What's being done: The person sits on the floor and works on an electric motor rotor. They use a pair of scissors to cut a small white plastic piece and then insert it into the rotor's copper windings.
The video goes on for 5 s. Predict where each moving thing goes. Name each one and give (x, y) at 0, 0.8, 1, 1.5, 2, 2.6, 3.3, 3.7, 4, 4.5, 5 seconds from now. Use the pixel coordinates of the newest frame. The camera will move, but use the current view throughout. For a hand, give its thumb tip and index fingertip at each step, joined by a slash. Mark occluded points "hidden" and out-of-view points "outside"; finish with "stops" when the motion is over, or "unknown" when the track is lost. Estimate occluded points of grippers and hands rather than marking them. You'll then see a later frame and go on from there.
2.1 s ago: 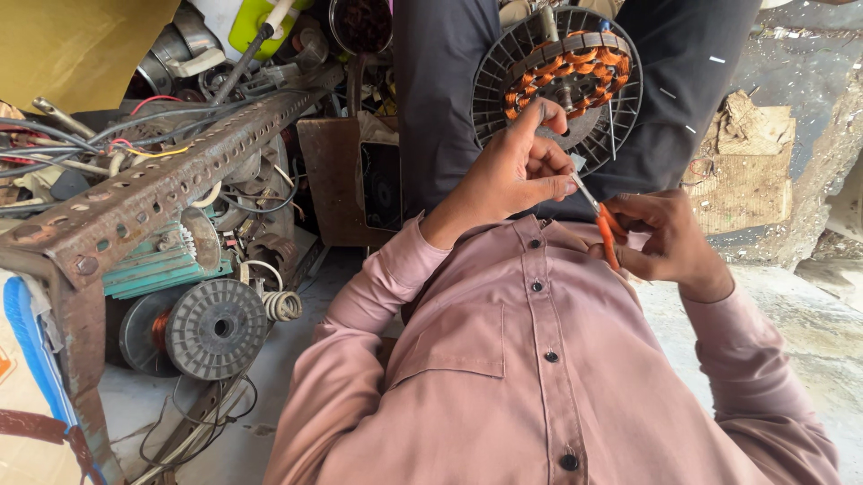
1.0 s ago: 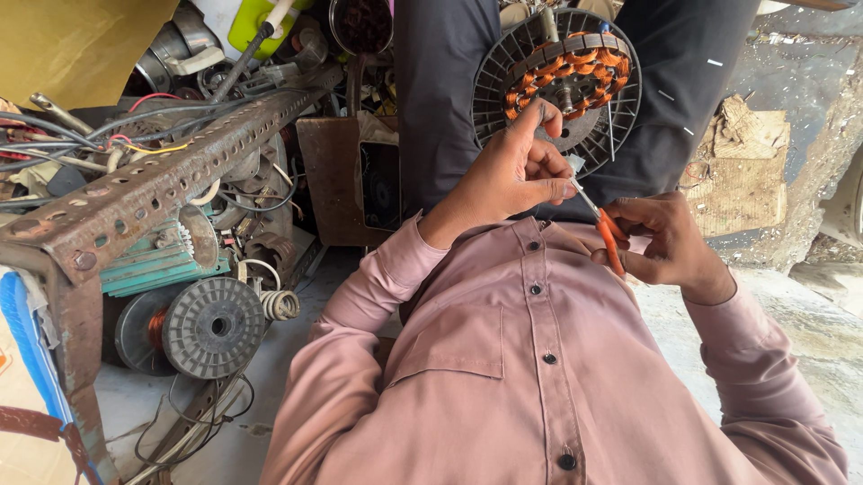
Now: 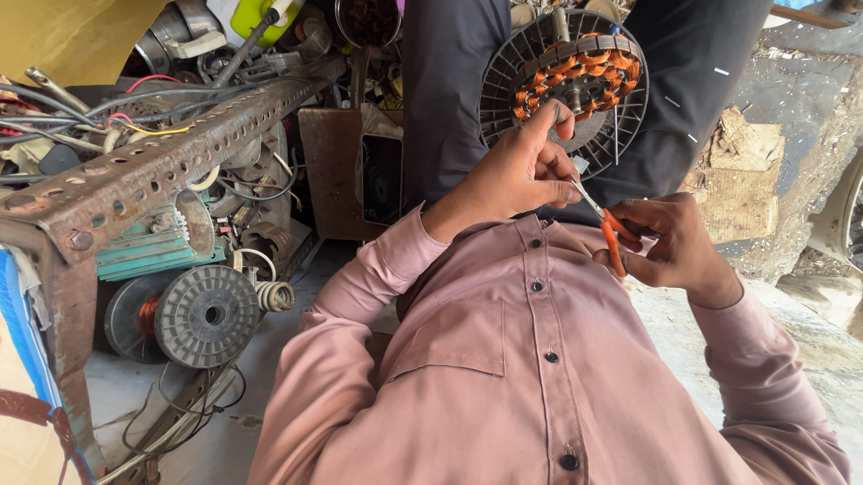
orange-handled scissors: (607, 225) (594, 225) (593, 223) (596, 229) (594, 224) (613, 211) (686, 179) (666, 184) (664, 183) (590, 208) (580, 204)
small white plastic piece: hidden hidden hidden hidden hidden hidden hidden hidden (600, 135) (579, 149) (580, 152)
left hand: (579, 188)/(561, 138) (571, 187)/(558, 131) (571, 189)/(560, 130) (568, 183)/(550, 134) (565, 186)/(554, 132) (544, 172)/(530, 144) (581, 170)/(589, 145) (592, 177)/(599, 165) (594, 166)/(590, 159) (578, 156)/(575, 144) (574, 158)/(573, 148)
right hand: (598, 253)/(609, 229) (588, 248)/(598, 227) (589, 249)/(598, 227) (591, 253)/(597, 228) (587, 249)/(596, 225) (603, 236)/(611, 224) (659, 208)/(671, 193) (640, 213)/(658, 196) (638, 211)/(654, 194) (572, 233)/(585, 214) (560, 226)/(573, 204)

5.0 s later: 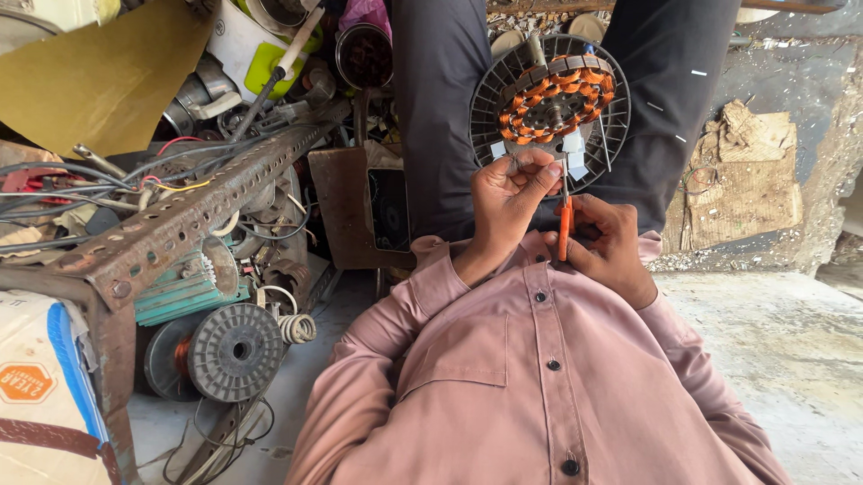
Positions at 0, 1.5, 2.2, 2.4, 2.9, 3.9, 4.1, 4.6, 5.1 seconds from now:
orange-handled scissors: (565, 212) (574, 213) (637, 181) (640, 180) (632, 184) (570, 207) stops
small white plastic piece: hidden hidden hidden (576, 146) (578, 145) (560, 158) stops
left hand: (553, 169)/(552, 160) (554, 171)/(542, 162) (558, 159)/(573, 139) (564, 166)/(581, 148) (573, 169)/(578, 150) (555, 167)/(553, 159) (556, 168)/(554, 161) stops
right hand: (548, 235)/(559, 213) (560, 235)/(574, 221) (613, 206)/(624, 187) (615, 207)/(627, 187) (612, 207)/(625, 189) (556, 232)/(563, 213) (555, 233)/(564, 218) (548, 232)/(561, 215) (552, 237)/(564, 225)

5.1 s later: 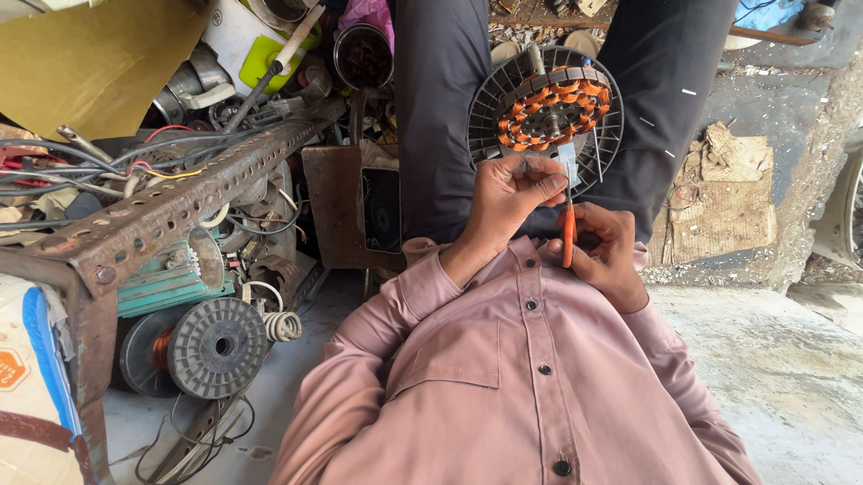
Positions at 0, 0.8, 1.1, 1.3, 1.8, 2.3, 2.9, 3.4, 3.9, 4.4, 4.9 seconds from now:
small white plastic piece: (562, 166) (562, 160) (564, 162) (565, 161) (564, 161) (562, 165) (560, 168) (561, 164) (561, 178) (562, 186) (560, 186)
left hand: (561, 178)/(560, 170) (556, 168)/(556, 161) (558, 168)/(558, 163) (557, 169)/(559, 165) (560, 170)/(560, 166) (559, 175)/(559, 170) (559, 180)/(560, 178) (557, 177)/(560, 174) (558, 181)/(554, 158) (562, 187)/(546, 161) (558, 189)/(543, 162)

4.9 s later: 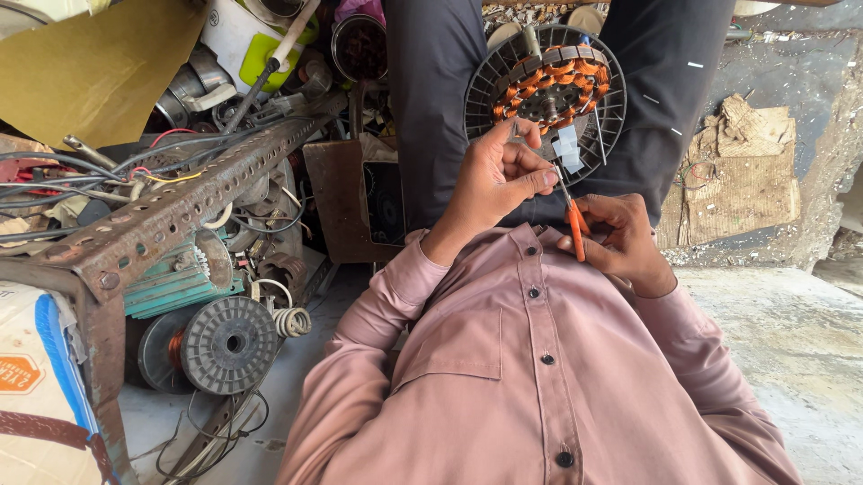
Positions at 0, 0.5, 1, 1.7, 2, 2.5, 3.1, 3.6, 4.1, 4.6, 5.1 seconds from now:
orange-handled scissors: (573, 213) (597, 204) (637, 170) (632, 175) (629, 175) (577, 204) (576, 209) (583, 204) (586, 211) (595, 219) (597, 214)
small white plastic piece: hidden hidden hidden hidden (577, 141) (569, 158) (569, 164) (563, 159) (565, 175) stops
left hand: (554, 174)/(537, 147) (528, 166)/(516, 144) (530, 156)/(527, 142) (582, 167)/(580, 150) (581, 167)/(578, 155) (565, 162)/(564, 157) (566, 165)/(565, 162) (556, 155)/(563, 143) (565, 182)/(550, 135) (567, 191)/(554, 148) (565, 186)/(551, 148)
right hand: (557, 242)/(570, 227) (579, 223)/(586, 206) (614, 190)/(620, 179) (608, 194)/(618, 180) (606, 197)/(613, 183) (563, 229)/(576, 206) (559, 232)/(573, 214) (563, 227)/(576, 215) (583, 238)/(589, 211) (598, 246)/(594, 218) (609, 237)/(603, 209)

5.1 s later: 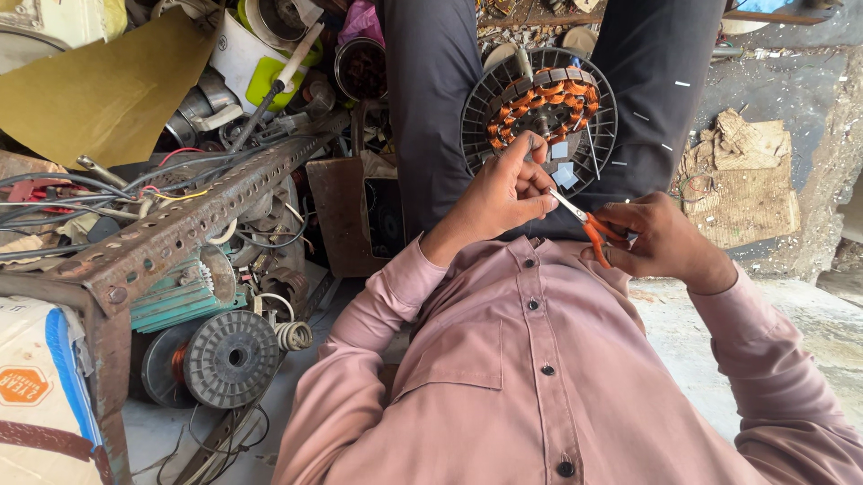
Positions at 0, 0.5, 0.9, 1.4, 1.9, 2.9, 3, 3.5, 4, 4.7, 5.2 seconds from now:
orange-handled scissors: (589, 226) (585, 228) (588, 226) (582, 228) (582, 226) (652, 181) (652, 183) (649, 181) (646, 183) (570, 220) (563, 215)
small white plastic piece: hidden hidden hidden hidden hidden hidden hidden hidden (563, 168) (525, 166) (553, 170)
left hand: (555, 199)/(541, 163) (558, 204)/(541, 164) (556, 206)/(539, 164) (555, 212)/(541, 163) (554, 216)/(545, 164) (565, 166)/(580, 139) (562, 168)/(574, 148) (568, 175)/(568, 151) (566, 179)/(564, 159) (544, 167)/(542, 159) (547, 176)/(546, 167)
right hand: (602, 249)/(595, 221) (586, 259)/(588, 235) (600, 250)/(593, 226) (592, 257)/(586, 226) (592, 256)/(586, 224) (631, 205)/(632, 188) (630, 205)/(632, 188) (626, 205)/(630, 189) (624, 207)/(628, 190) (559, 244)/(571, 224) (548, 241)/(556, 219)

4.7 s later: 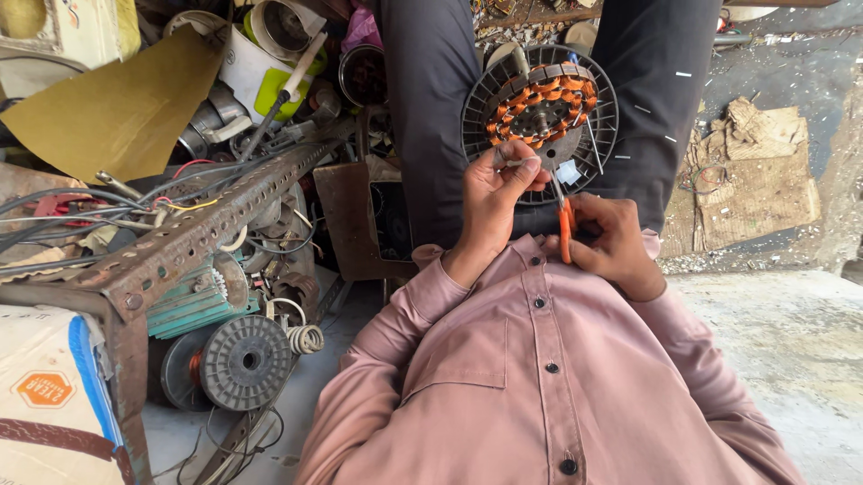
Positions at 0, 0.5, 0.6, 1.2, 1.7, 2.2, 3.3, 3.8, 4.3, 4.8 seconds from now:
orange-handled scissors: (564, 216) (557, 211) (555, 213) (556, 214) (559, 209) (567, 218) (571, 211) (638, 172) (626, 180) (623, 182)
small white plastic piece: (516, 163) (545, 167) (542, 166) (542, 169) (543, 164) (538, 171) hidden hidden hidden hidden
left hand: (535, 163)/(534, 156) (540, 173)/(538, 164) (538, 172)/(538, 164) (539, 173)/(539, 168) (544, 176)/(543, 169) (542, 176)/(538, 161) (540, 187)/(520, 165) (499, 153)/(489, 148) (572, 180)/(568, 166) (568, 180)/(570, 168)
right hand: (554, 240)/(565, 219) (543, 237)/(550, 215) (542, 239)/(549, 217) (541, 238)/(551, 224) (543, 233)/(554, 221) (557, 242)/(564, 223) (563, 237)/(576, 223) (610, 194)/(617, 180) (603, 203)/(612, 187) (601, 202)/(609, 188)

